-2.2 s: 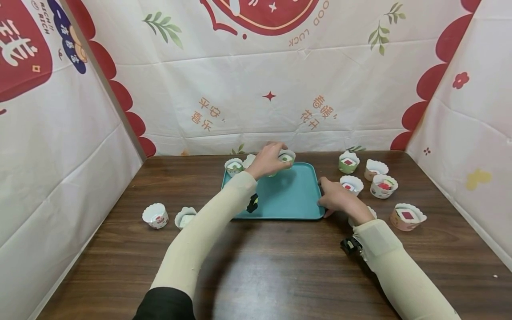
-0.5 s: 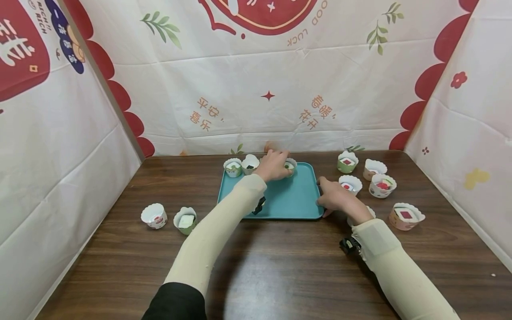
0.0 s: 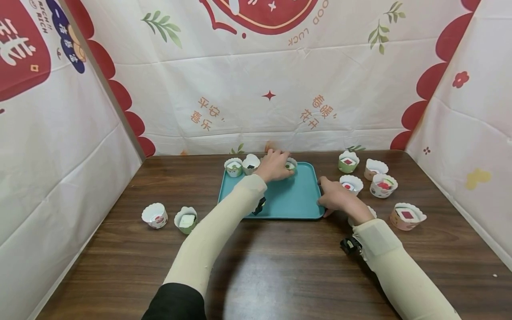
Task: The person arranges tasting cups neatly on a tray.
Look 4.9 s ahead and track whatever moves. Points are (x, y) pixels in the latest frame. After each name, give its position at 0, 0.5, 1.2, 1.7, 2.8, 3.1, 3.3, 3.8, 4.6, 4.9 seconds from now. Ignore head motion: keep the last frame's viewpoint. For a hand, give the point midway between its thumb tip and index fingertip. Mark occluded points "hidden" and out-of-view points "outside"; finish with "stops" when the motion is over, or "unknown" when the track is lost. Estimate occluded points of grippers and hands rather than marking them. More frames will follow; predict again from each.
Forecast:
white patterned paper cup with red piece: (154, 216) (154, 216) (154, 216) (154, 216) (154, 216) (154, 216) (156, 213) (155, 212) (160, 201) (168, 193)
left hand: (300, 163) (296, 159) (276, 158) (252, 166) (188, 186) (176, 199) (173, 202) (170, 206) (176, 197) (184, 190)

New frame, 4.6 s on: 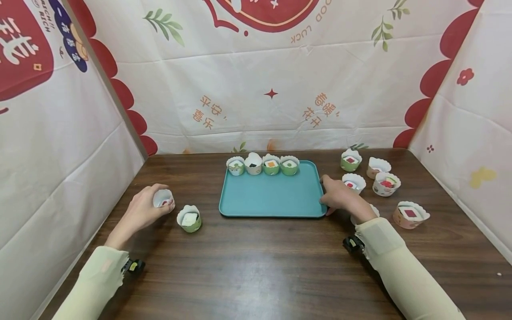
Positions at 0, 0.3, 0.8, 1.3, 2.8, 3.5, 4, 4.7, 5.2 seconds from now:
white patterned paper cup with red piece: (163, 200) (171, 192) (187, 182) (207, 174) (237, 175) (237, 177) stops
left hand: (178, 196) (186, 189) (202, 178) (222, 172) (251, 172) (250, 175) (243, 172) (211, 190) (203, 214)

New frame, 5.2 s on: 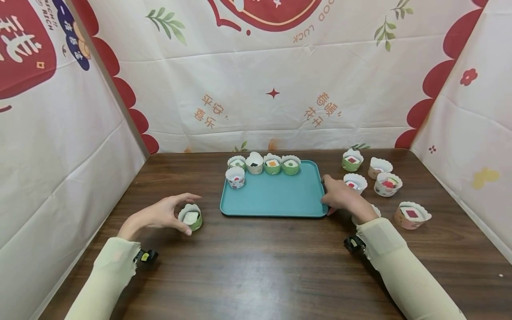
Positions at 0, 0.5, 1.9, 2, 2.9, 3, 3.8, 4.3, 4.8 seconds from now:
green paper cup with pale square piece: (190, 218) (191, 217) (212, 195) (214, 193) (237, 179) (239, 177) (253, 170) (257, 173) (257, 176)
left hand: (204, 213) (206, 220) (225, 195) (227, 194) (250, 176) (253, 175) (267, 168) (270, 171) (268, 173)

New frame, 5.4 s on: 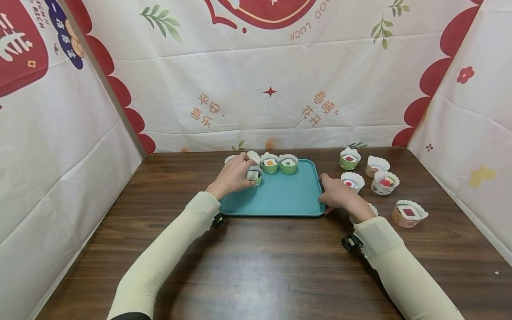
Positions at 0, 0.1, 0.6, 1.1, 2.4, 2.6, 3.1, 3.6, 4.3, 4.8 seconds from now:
left hand: (265, 174) (265, 173) (265, 172) (258, 162) (232, 188) stops
right hand: (328, 189) (328, 189) (329, 189) (329, 189) (328, 189) (327, 188) (327, 182) (342, 167) (386, 175) (414, 196)

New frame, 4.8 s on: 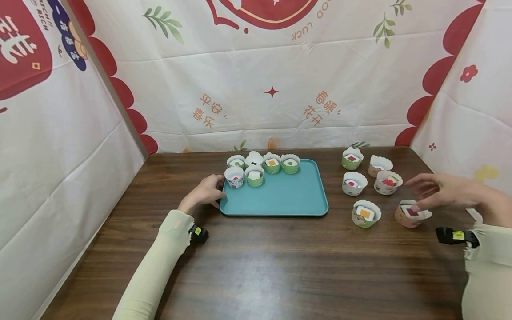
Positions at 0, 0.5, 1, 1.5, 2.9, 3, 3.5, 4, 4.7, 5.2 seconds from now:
pink paper cup with dark red square piece: (411, 213) (410, 213) (410, 209) (411, 198) (366, 181) (361, 179) (334, 176) (313, 172) (286, 174) (279, 174)
right hand: (417, 195) (414, 208) (414, 207) (413, 196) (365, 180) (361, 178) (336, 175) (313, 170) (293, 170) (285, 170)

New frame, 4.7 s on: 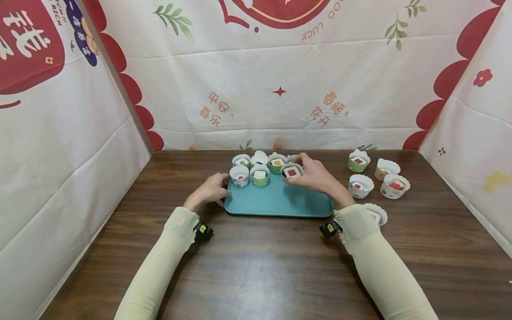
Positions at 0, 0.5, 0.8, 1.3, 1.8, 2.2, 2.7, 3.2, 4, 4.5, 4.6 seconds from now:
pink paper cup with dark red square piece: (292, 174) (285, 174) (282, 176) stops
right hand: (299, 170) (291, 171) (288, 172) (287, 172) (285, 172) (286, 172) (285, 172) (287, 173) (303, 168) (338, 164) (345, 168)

